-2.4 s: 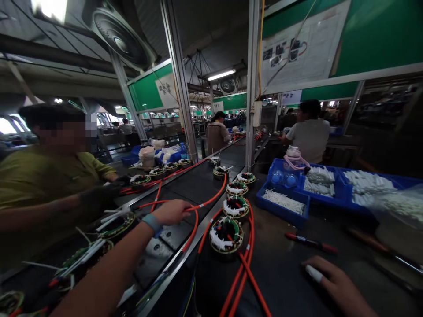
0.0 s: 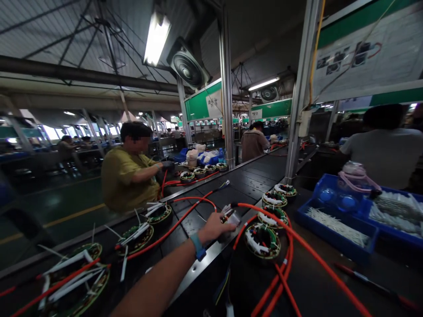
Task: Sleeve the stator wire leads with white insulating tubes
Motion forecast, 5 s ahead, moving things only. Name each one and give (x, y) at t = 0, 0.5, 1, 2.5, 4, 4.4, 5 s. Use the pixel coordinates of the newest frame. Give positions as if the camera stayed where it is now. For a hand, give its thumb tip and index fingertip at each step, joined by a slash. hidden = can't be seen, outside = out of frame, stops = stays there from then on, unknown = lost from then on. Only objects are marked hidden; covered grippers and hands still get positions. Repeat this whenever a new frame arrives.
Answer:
ring stator with orange cable: (229, 220) (348, 301) (348, 308) (358, 312) hidden (365, 310) outside
left hand: (236, 227)/(234, 225) outside outside outside unknown

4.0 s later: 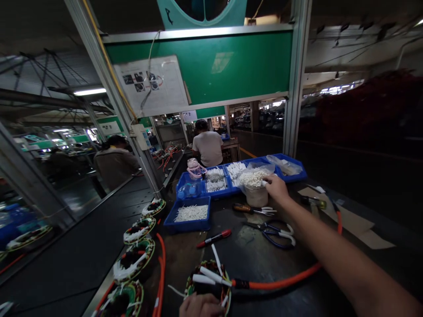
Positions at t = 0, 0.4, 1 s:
white cable tie: hidden (270, 177) outside
right hand: (266, 182)/(261, 180) (270, 168)/(268, 169) outside

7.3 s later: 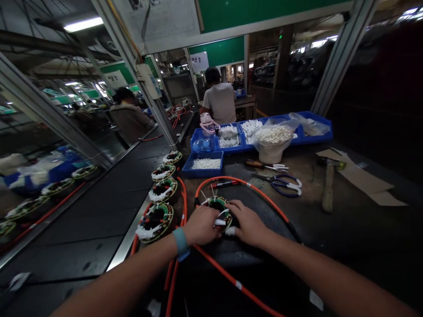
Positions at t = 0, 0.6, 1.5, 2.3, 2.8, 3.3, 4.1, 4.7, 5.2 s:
ring stator with orange cable: (217, 214) (214, 215) (221, 219) (221, 216) (221, 218) (223, 220) (221, 222) stops
white cable tie: (213, 190) (211, 190) (230, 196) (227, 193) (227, 193) (228, 195) stops
left hand: (220, 235)/(218, 226) (218, 229)/(222, 228) (212, 240)/(220, 228) unknown
right hand: (232, 230)/(223, 206) (228, 229)/(224, 209) (235, 227)/(226, 218) (234, 228)/(228, 215) (224, 236)/(221, 229) (233, 243)/(226, 236) (230, 223)/(229, 227) (241, 242)/(231, 229) (242, 240)/(233, 235)

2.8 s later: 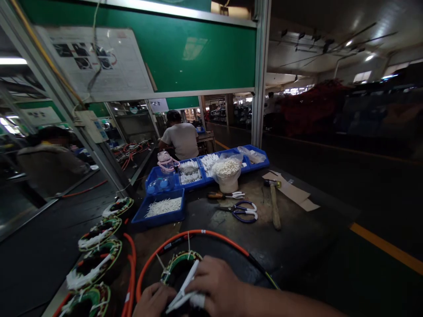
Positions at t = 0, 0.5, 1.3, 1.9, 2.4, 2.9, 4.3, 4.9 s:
ring stator with orange cable: (183, 281) (183, 284) (183, 287) (181, 291) (183, 289) (181, 287) hidden hidden
right hand: (188, 308)/(184, 298) (198, 315)/(187, 308) (193, 284)/(192, 292) (207, 307)/(193, 294) (207, 304)/(197, 302) (202, 289)/(199, 293) unknown

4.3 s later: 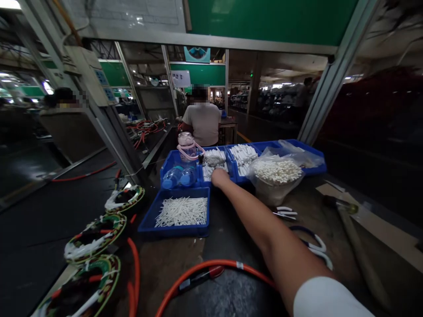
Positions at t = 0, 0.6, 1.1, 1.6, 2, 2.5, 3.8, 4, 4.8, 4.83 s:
white insulating tube: hidden (249, 260) outside outside outside outside hidden hidden outside outside

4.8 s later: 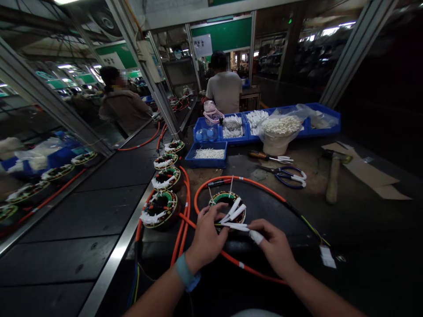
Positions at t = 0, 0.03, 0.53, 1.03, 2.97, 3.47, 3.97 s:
left hand: (223, 228)/(227, 207) (223, 227)/(226, 206) (229, 226)/(235, 211) (228, 224)/(234, 214) unknown
right hand: (252, 235)/(247, 231) (249, 233)/(246, 229) (247, 223)/(237, 208) (244, 215)/(238, 217) (260, 152)/(255, 146) (293, 130)/(287, 129) (293, 216)/(282, 211)

